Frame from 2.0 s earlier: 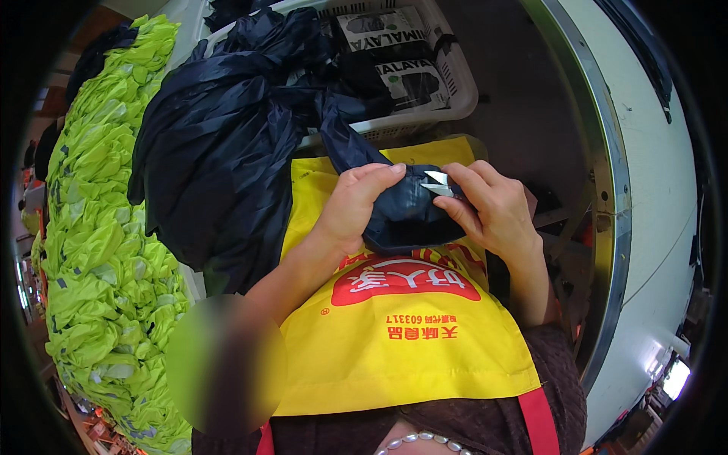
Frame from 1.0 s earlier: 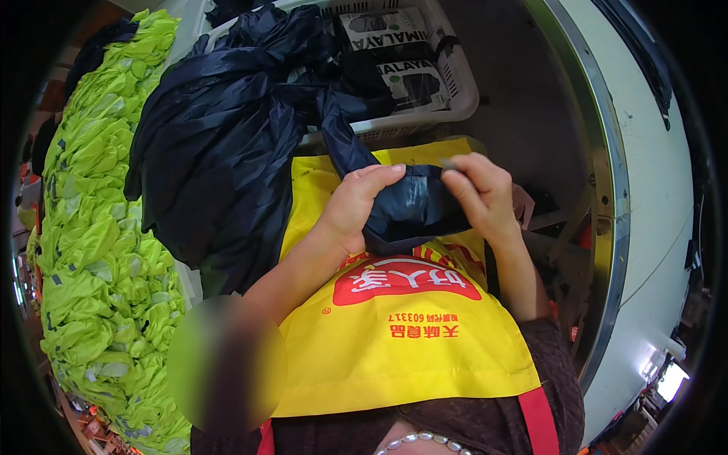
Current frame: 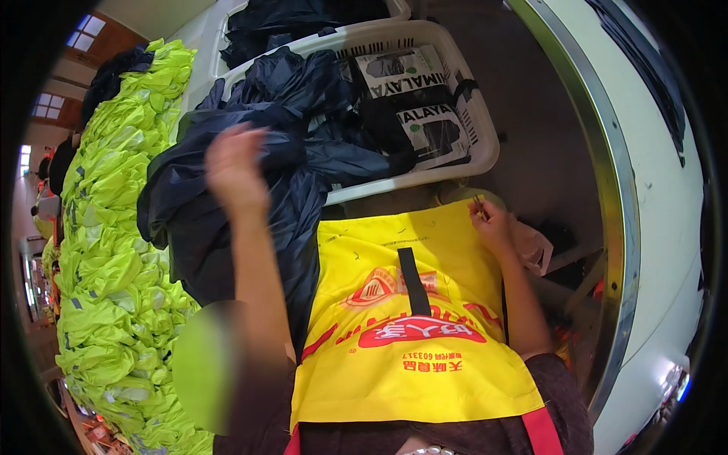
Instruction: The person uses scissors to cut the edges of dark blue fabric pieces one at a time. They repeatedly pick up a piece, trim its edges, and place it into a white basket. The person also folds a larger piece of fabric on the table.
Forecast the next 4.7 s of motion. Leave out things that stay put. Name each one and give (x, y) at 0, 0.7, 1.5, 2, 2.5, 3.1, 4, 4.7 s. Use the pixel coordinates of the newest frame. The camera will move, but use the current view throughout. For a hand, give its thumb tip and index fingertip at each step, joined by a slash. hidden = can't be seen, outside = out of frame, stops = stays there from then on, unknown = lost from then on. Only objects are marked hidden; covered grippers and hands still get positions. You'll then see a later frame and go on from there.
small metal thread snips: (480, 207) (469, 190) (519, 223) (579, 272) (525, 238) (490, 281) (449, 304) (448, 299)
tied bundle of dark blue fabric pieces: (262, 154) (260, 139) (269, 195) (252, 213) (251, 213) (245, 232) (257, 236) (261, 239)
left hand: (247, 152)/(247, 139) (355, 183)/(348, 182) (477, 262)/(482, 226) (384, 180)/(399, 181) (344, 240)/(358, 234) (403, 283)/(394, 241) (415, 316)/(424, 304) (413, 288)/(421, 290)
right hand: (472, 214)/(471, 210) (468, 192)/(461, 193) (489, 245)/(507, 232) (543, 268)/(545, 252) (499, 247)/(497, 253) (454, 282)/(467, 273) (431, 303)/(433, 289) (472, 300)/(466, 285)

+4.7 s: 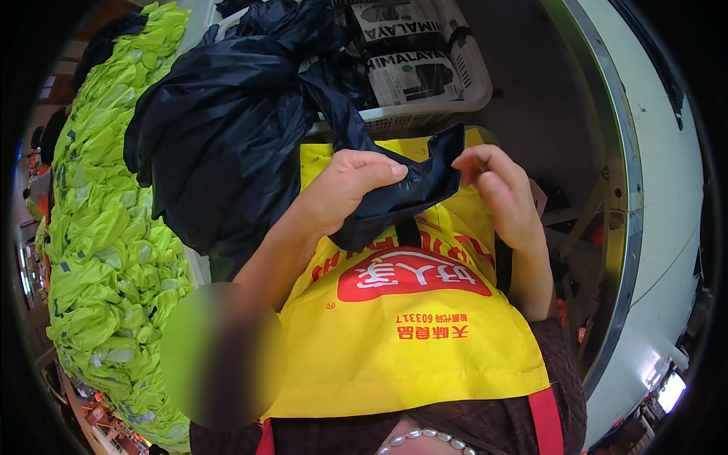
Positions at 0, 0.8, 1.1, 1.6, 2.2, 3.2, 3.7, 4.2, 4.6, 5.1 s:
small metal thread snips: (438, 187) (436, 184) (489, 144) (471, 117) (475, 140) (478, 138) (480, 136) (491, 139) (465, 132) (479, 131)
tied bundle of dark blue fabric pieces: (245, 108) (250, 107) (247, 107) (233, 109) (252, 85) (260, 76) (245, 97) (234, 103) stops
left hand: (400, 170)/(408, 175) (410, 169)/(421, 177) (408, 169)/(414, 180) (56, 189)/(57, 180) (352, 107)/(348, 85) (424, 153)/(420, 138) (429, 153)/(387, 83) (314, 160)/(309, 153) (390, 229)/(382, 163) (349, 171)/(362, 171)
right hand: (464, 186)/(458, 170) (441, 197)/(448, 173) (479, 158)/(469, 150) (469, 127)/(457, 127) (464, 140)/(465, 136) (501, 145)/(476, 137) (452, 144)/(443, 150) (460, 156)/(459, 152) (438, 150)/(436, 147) (452, 149)/(453, 143)

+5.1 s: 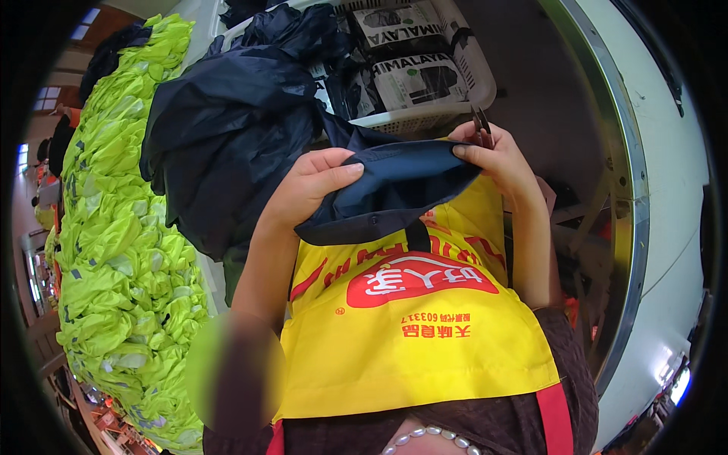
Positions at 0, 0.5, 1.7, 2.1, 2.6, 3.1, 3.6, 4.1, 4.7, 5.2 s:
small metal thread snips: (482, 129) (488, 111) (468, 137) (507, 150) (469, 177) (469, 192) (466, 166) (444, 168) (440, 191) (438, 107)
tied bundle of dark blue fabric pieces: (245, 114) (258, 111) (259, 102) (263, 100) (267, 99) (265, 100) (264, 106) (263, 106) (248, 106) (250, 109)
left hand: (357, 173)/(370, 172) (400, 171)/(390, 144) (392, 181)/(399, 157) (407, 153)/(416, 156) (420, 154)/(430, 158) (419, 154)/(429, 158) (415, 154)/(425, 159) (420, 156)/(432, 162) (401, 148)/(412, 155) (150, 160)/(154, 154)
right hand: (457, 148)/(457, 142) (460, 123)/(463, 122) (454, 149)/(441, 153) (468, 152)/(477, 135) (441, 163)/(446, 152) (450, 189)/(453, 181) (470, 180)/(473, 157) (451, 181)/(457, 157) (428, 178)/(434, 167) (422, 112)/(414, 116)

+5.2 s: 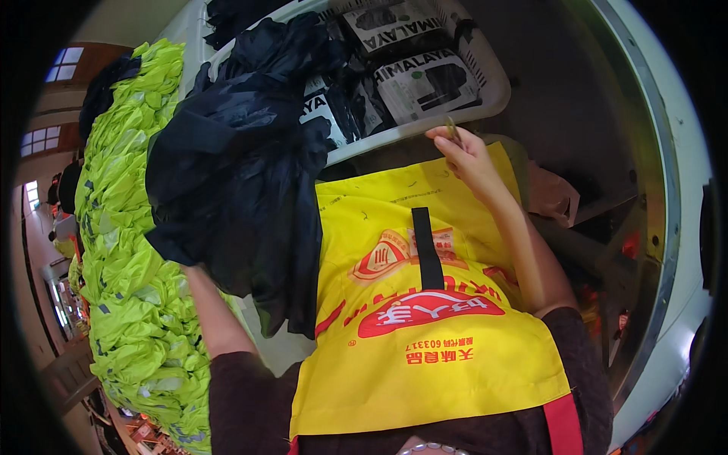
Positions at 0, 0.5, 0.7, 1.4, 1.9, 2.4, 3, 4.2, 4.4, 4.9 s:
small metal thread snips: (453, 131) (338, 120) (331, 132) (351, 130) (424, 130) (573, 350) (570, 332) (554, 282) (547, 269) (504, 308)
tied bundle of dark blue fabric pieces: (253, 139) (258, 149) (255, 153) (254, 141) (240, 135) (257, 152) (260, 147) (258, 157) stops
left hand: (158, 208)/(162, 200) (219, 213)/(222, 210) (224, 226)/(228, 223) (221, 230)/(224, 227) (319, 230)/(307, 205) (405, 158)/(438, 162) (383, 142)/(431, 150) (428, 194)/(439, 200) (444, 198)/(450, 202) (453, 196)/(463, 208)
right hand: (436, 139)/(428, 143) (342, 144)/(341, 139) (334, 153)/(337, 148) (464, 108)/(459, 102) (440, 145)/(425, 132) (540, 196)/(525, 162) (514, 219)/(505, 211) (505, 197)/(497, 200) (500, 194)/(497, 191) (475, 217)/(476, 207)

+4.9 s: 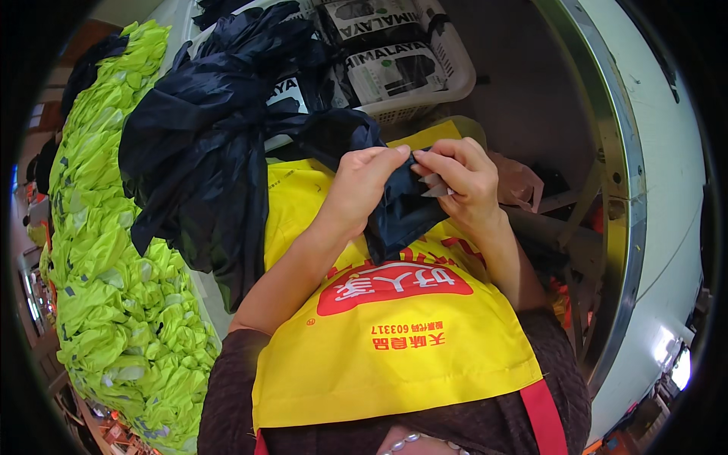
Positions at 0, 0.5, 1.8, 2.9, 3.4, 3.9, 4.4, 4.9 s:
small metal thread snips: (437, 185) (467, 191) (459, 192) (601, 427) hidden hidden hidden hidden
tied bundle of dark blue fabric pieces: (222, 123) (221, 123) (223, 124) (201, 143) (201, 143) (201, 143) (218, 127) (205, 120)
left hand: (402, 148)/(413, 162) (413, 152)/(422, 169) (412, 154)/(423, 168) (407, 129)/(413, 122) unknown
right hand: (426, 171)/(425, 156) (434, 171)/(442, 168) (458, 178)/(456, 158) (600, 415)/(601, 419) (518, 344)/(537, 320) (335, 182)/(332, 163) (180, 93)/(191, 83) (221, 152)/(221, 157)

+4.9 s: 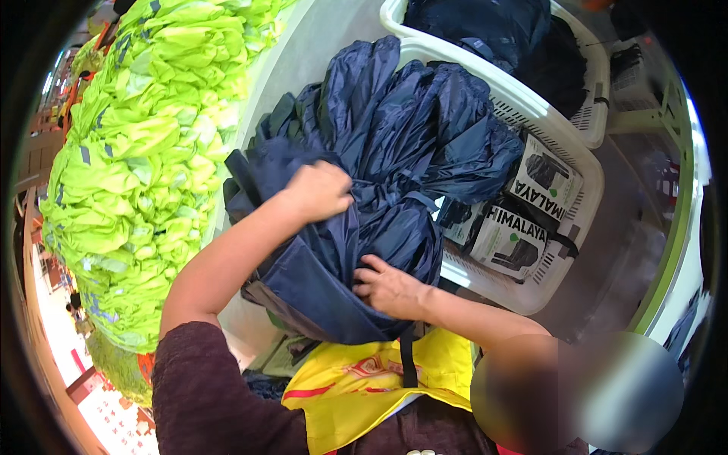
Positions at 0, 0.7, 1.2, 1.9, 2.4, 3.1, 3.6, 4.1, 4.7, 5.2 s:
tied bundle of dark blue fabric pieces: (364, 193) (353, 200) (352, 206) outside outside (589, 303) (540, 172) (538, 169) (570, 207) (578, 225)
left hand: (349, 198)/(342, 185) (291, 216)/(289, 181) (284, 288)/(293, 280) unknown
right hand: (375, 301)/(370, 297) (379, 189)/(378, 183) (324, 259)/(338, 261) outside outside (625, 268)/(608, 270) (556, 265)/(560, 258) (575, 180)/(573, 185) (579, 355)/(574, 361) (515, 380)/(517, 369)

